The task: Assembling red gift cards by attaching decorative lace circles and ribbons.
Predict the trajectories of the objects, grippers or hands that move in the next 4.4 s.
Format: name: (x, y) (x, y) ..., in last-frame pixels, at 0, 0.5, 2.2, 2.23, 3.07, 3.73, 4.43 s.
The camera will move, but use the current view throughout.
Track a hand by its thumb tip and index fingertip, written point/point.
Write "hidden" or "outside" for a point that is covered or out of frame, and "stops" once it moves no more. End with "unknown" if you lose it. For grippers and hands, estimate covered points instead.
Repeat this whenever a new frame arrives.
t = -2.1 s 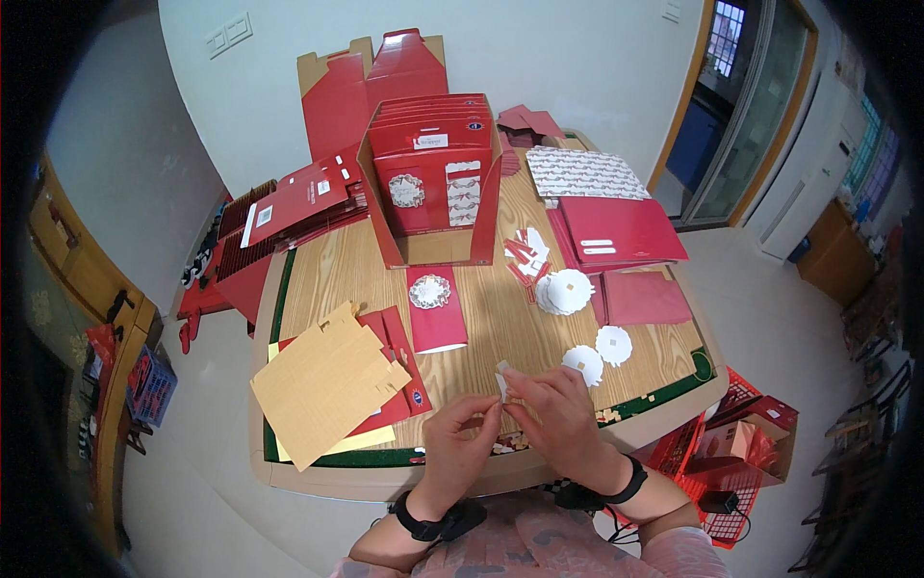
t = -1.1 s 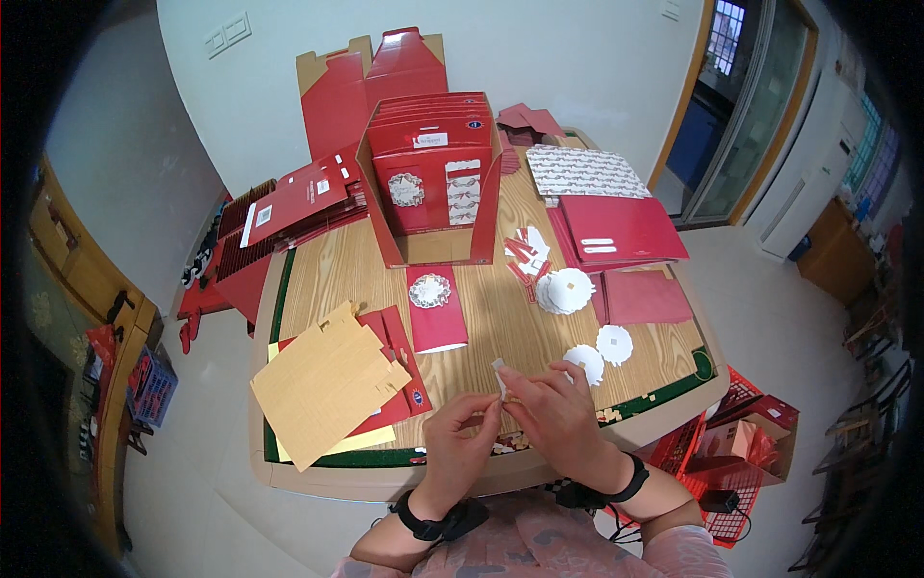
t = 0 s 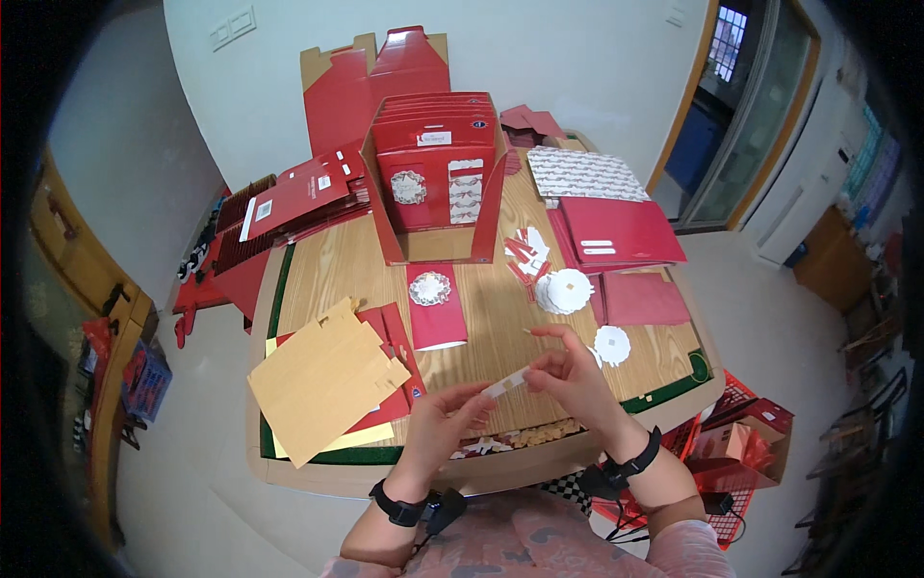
small white ribbon strip: (507, 383) (508, 327) stops
small white ribbon strip: hidden hidden hidden hidden (480, 401) (458, 394) (455, 394)
left hand: (483, 396)/(487, 386) (442, 394)/(446, 381) (445, 401)/(450, 392) (446, 401)/(450, 393) (460, 390)/(470, 395) (449, 382)/(462, 388) (445, 385)/(460, 388)
right hand: (526, 373)/(530, 332) (553, 297)/(552, 265) (521, 252)/(523, 244) (522, 253)/(524, 243) (490, 395)/(483, 376) (470, 389)/(473, 379) (471, 389)/(481, 376)

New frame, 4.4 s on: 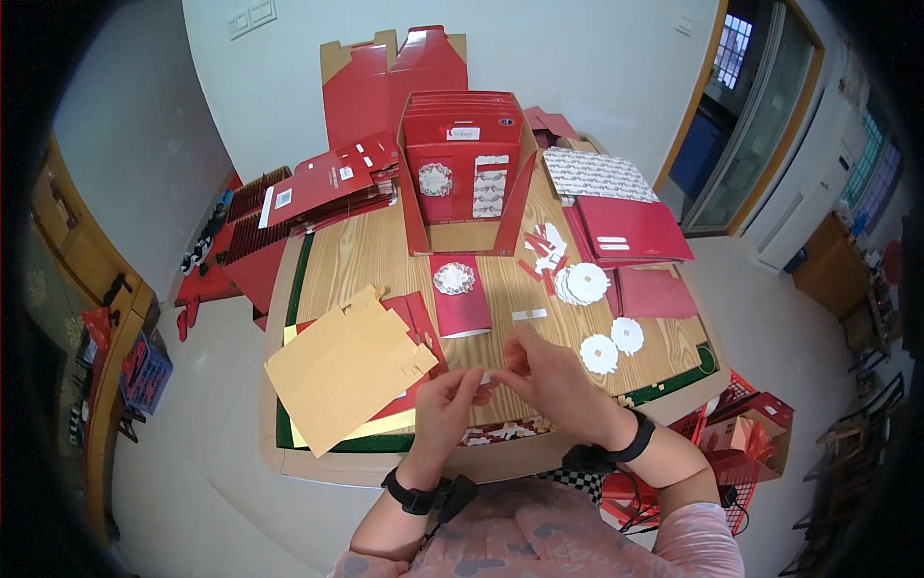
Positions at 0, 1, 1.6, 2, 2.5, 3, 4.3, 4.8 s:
small white ribbon strip: (485, 377) (532, 340) (540, 339) stops
tan cardboard sheet: (348, 368) (348, 368) (348, 368) (349, 358) (319, 247) (331, 253) stops
left hand: (476, 368)/(488, 372) (490, 437)/(488, 410) (380, 426)/(372, 396) (342, 420)/(352, 386) (264, 282)/(270, 260) (304, 286)/(310, 282) (381, 419)/(373, 401) (391, 415)/(384, 396)
right hand: (502, 372)/(512, 359) (540, 345)/(528, 323) (570, 402)/(568, 393) (570, 404)/(568, 397) (572, 402)/(571, 396) (569, 404)/(568, 397) (612, 252)/(612, 247) (619, 251)/(619, 252)

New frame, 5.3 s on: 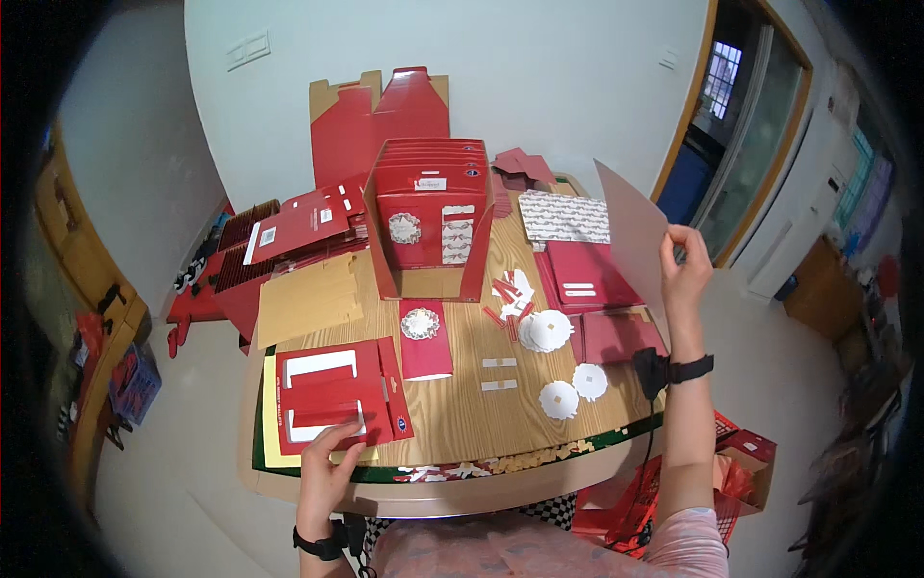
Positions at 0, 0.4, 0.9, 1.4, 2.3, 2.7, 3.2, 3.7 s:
red card sheet: (635, 236) (503, 350) (459, 424) (429, 402) (435, 400) (443, 406) (460, 439) (457, 429)
left hand: (358, 445)/(353, 426) (365, 418)/(392, 406) (385, 444)/(382, 427) (357, 426)/(356, 416) (360, 423)/(355, 406) (363, 430)/(357, 413) (394, 451)/(395, 440) (387, 446)/(385, 439)
right hand: (669, 234)/(672, 232) (498, 435)/(489, 422) (540, 415)/(538, 384) (530, 409)/(540, 369) (542, 420)/(552, 375) (546, 423)/(559, 390) (565, 423)/(562, 398) (562, 439)/(548, 424)

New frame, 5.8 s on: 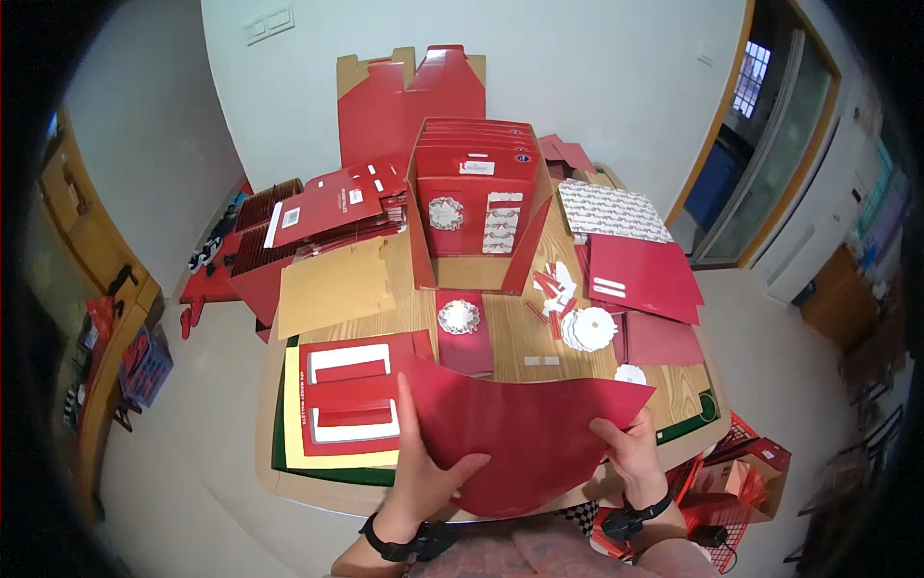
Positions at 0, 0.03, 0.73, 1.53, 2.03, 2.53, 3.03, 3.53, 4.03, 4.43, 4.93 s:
red card sheet: (513, 438) (516, 438) (518, 445) (508, 450) (517, 446) (497, 446) (497, 464) (471, 445) (467, 445) (470, 446) (483, 449)
white lace circle: (630, 377) (630, 377) (630, 377) (630, 377) (630, 377) (630, 377) (630, 377) (630, 377) (627, 381) (634, 384) (620, 402)
left hand: (485, 455)/(407, 374) (489, 458)/(412, 375) (475, 458)/(484, 443) (482, 439)/(491, 414) (505, 473)/(511, 467) (483, 453)/(488, 444) (497, 454)/(501, 440) (472, 437)/(472, 423) (460, 442)/(416, 384) (466, 442)/(424, 382) (483, 448)/(481, 413)
right hand: (587, 424)/(589, 397) (583, 426)/(584, 399) (554, 424)/(553, 401) (505, 452)/(498, 419) (540, 415)/(521, 406) (521, 455)/(509, 440) (534, 434)/(527, 423) (505, 471)/(506, 472) (630, 384)/(636, 377) (637, 402)/(646, 391) (642, 406)/(643, 406)

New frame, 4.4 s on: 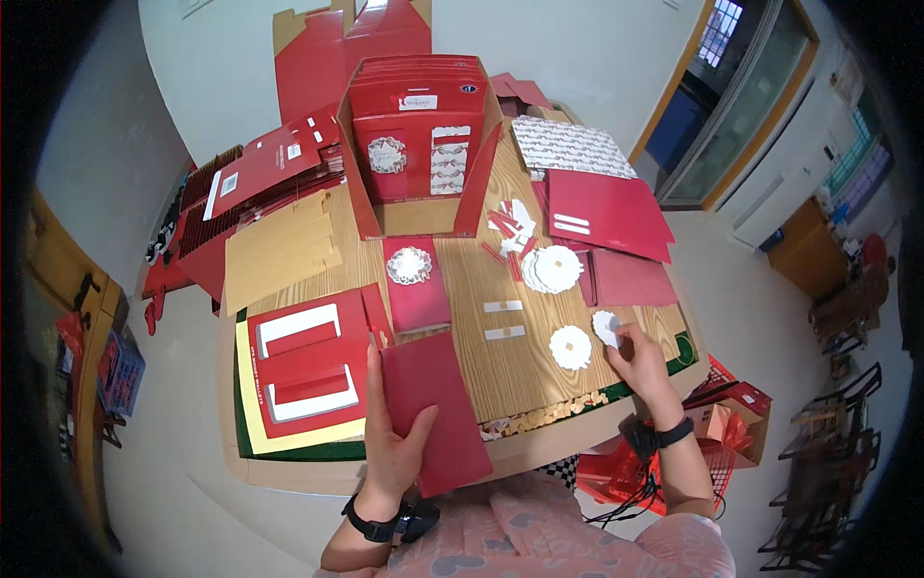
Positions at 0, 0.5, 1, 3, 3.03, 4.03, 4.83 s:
red card sheet: (433, 412) (449, 413) (439, 396) (447, 394) (447, 394) (427, 310) (399, 277)
white lace circle: (608, 329) (596, 351) (491, 395) (448, 393) (448, 393) (418, 289) (392, 260)
left hand: (429, 406)/(373, 343) (448, 412)/(442, 373) (426, 388)/(420, 360) (401, 381)/(419, 358) (401, 382)/(419, 358) (417, 354)/(388, 311) (383, 298)/(366, 275)
right hand: (612, 348)/(621, 336) (620, 354)/(620, 354) (515, 401)/(516, 388) (476, 390)/(475, 385) (475, 389)/(475, 386) (459, 285)/(458, 290) (451, 224)/(453, 226)

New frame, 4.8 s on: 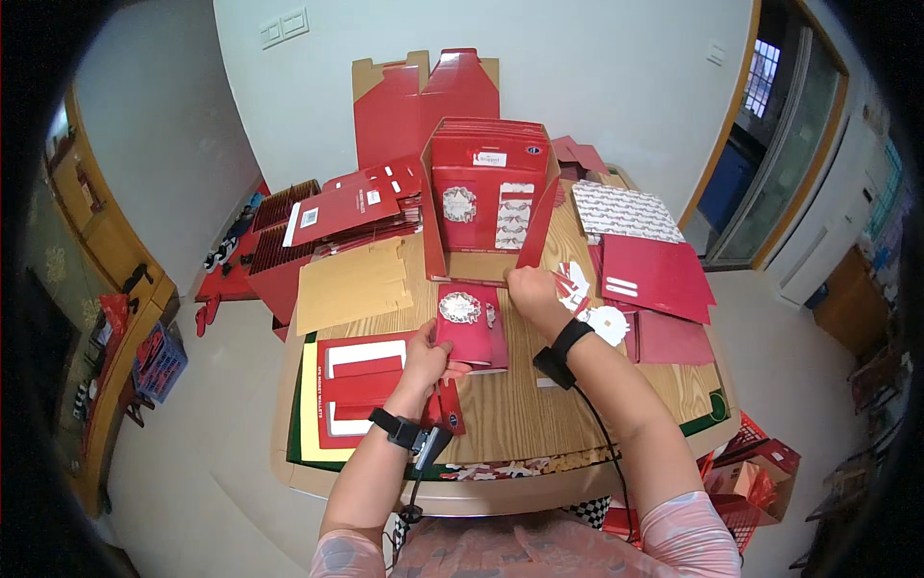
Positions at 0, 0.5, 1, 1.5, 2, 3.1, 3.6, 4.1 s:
left hand: (448, 341)/(434, 319) (376, 540)/(380, 541) outside (392, 404)/(396, 388) (376, 401)/(380, 389) (379, 399)/(383, 393) (383, 398)/(388, 393) unknown
right hand: (514, 281)/(515, 283) (508, 386)/(498, 368) (593, 389)/(589, 382) (599, 253)/(597, 242) (601, 207)/(600, 205) (600, 245)/(608, 240) (597, 245)/(610, 238) (605, 231)/(613, 232)

